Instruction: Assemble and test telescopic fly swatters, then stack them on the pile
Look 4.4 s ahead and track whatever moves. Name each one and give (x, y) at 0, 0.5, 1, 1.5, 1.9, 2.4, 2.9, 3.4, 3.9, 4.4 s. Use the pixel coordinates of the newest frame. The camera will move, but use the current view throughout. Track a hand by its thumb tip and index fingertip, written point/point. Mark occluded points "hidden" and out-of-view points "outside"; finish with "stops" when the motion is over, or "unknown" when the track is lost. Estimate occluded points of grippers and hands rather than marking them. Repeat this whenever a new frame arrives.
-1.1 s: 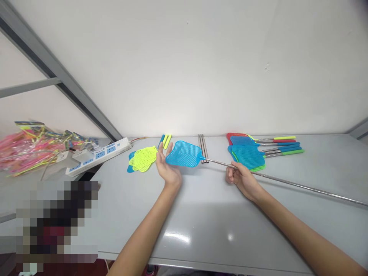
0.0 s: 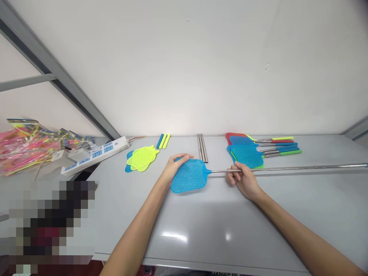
blue telescopic fly swatter: (231, 171) (236, 174) (238, 174) (238, 175) (237, 173) (235, 172) (236, 171) (235, 172) (236, 170) (238, 170)
left hand: (190, 156)/(193, 157) (195, 159)/(199, 159) (198, 159)/(202, 158) (198, 159)/(203, 160) (198, 159)/(203, 159) (193, 154)/(198, 156) (194, 155)/(199, 158) (193, 155)/(198, 157) stops

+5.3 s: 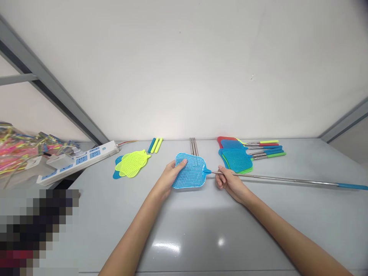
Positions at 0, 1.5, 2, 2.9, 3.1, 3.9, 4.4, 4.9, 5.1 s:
blue telescopic fly swatter: (230, 174) (230, 174) (229, 174) (229, 173) (229, 173) (227, 173) (222, 166) stops
left hand: (186, 160)/(190, 161) (193, 166)/(195, 171) (193, 166)/(194, 174) (194, 168)/(196, 177) (194, 167)/(196, 174) (192, 166)/(188, 162) (183, 161)/(181, 159) (183, 160)/(178, 155) (182, 160)/(179, 154)
right hand: (220, 166)/(226, 183) (221, 166)/(224, 182) (221, 166)/(223, 181) (222, 166)/(223, 180) (222, 166)/(223, 180) (221, 166)/(222, 178) (235, 156)/(233, 167) (241, 155)/(239, 169) (246, 154)/(243, 170)

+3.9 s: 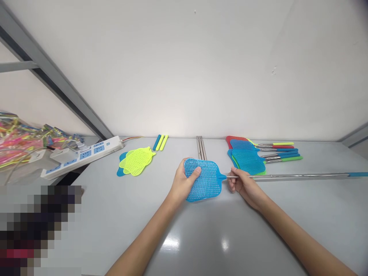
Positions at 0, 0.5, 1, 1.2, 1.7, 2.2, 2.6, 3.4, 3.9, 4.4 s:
blue telescopic fly swatter: (240, 177) (235, 168) (237, 167) (239, 169) (241, 172) (244, 171) stops
left hand: (201, 167)/(196, 162) (193, 161)/(189, 159) (191, 160)/(186, 154) (191, 160)/(187, 153) (192, 160)/(188, 152) (197, 165)/(205, 167) (200, 169)/(206, 169) (199, 168)/(206, 168) (201, 169)/(206, 173) (200, 165)/(203, 169)
right hand: (233, 168)/(234, 181) (249, 159)/(246, 170) (255, 157)/(253, 172) (262, 156)/(258, 175) (273, 158)/(269, 174) (275, 158)/(271, 175) (276, 159)/(272, 175) (274, 158)/(270, 174) stops

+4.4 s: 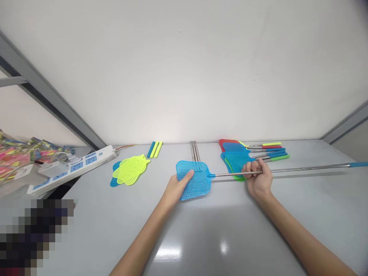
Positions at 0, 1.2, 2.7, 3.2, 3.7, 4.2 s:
blue telescopic fly swatter: (236, 173) (230, 173) (229, 175) (227, 174) (227, 176) (230, 178)
left hand: (194, 171)/(197, 174) (188, 170)/(191, 172) (186, 168)/(189, 172) (185, 168)/(187, 172) (187, 170)/(188, 174) (190, 171)/(192, 175)
right hand: (260, 160)/(258, 175) (246, 162)/(248, 177) (266, 164)/(265, 175) (262, 164)/(262, 176) (257, 166)/(257, 180) (253, 167)/(253, 181)

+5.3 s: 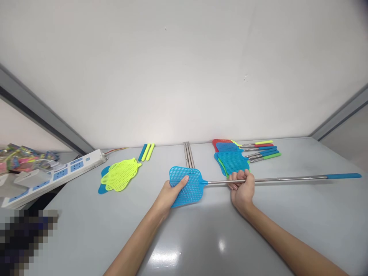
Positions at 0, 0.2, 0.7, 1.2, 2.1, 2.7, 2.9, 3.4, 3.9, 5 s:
blue telescopic fly swatter: (227, 182) (227, 182) (226, 179) (226, 179) (226, 179) (226, 177) (227, 178) (224, 184) (220, 188) (222, 189)
left hand: (190, 176)/(192, 177) (190, 177)/(192, 177) (186, 176)/(188, 172) (184, 175)/(176, 162) (182, 174)/(177, 162) (181, 173)/(171, 159) (185, 178)/(182, 162) (204, 195)/(206, 194) (205, 199)/(199, 210) (204, 199)/(198, 212)
right hand: (245, 170)/(244, 184) (245, 169)/(244, 183) (243, 168)/(243, 181) (242, 167)/(243, 180) (241, 167)/(241, 179) (241, 167)/(242, 180) (240, 167)/(241, 180) (234, 167)/(237, 180) (228, 168)/(230, 182) (220, 173)/(224, 194)

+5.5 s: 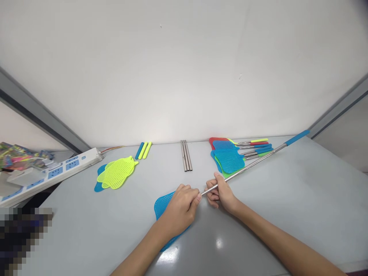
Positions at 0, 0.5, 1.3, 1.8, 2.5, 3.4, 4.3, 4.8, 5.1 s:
blue telescopic fly swatter: (217, 186) (219, 186) (212, 180) (211, 182) (213, 188) (211, 190) (213, 187) (207, 181) (204, 180)
left hand: (200, 196)/(195, 209) (200, 197)/(196, 209) (198, 191)/(192, 198) (197, 193)/(193, 198) (200, 198)/(194, 210) (198, 196)/(194, 213) (200, 195)/(194, 208) (195, 190)/(187, 199) (193, 188)/(186, 195)
right hand: (214, 172)/(218, 193) (209, 177)/(214, 201) (220, 163)/(219, 175) (238, 154)/(243, 162) (239, 155)/(245, 167) (231, 161)/(236, 174) (233, 159)/(237, 172) (231, 158)/(231, 166) (241, 153)/(241, 158)

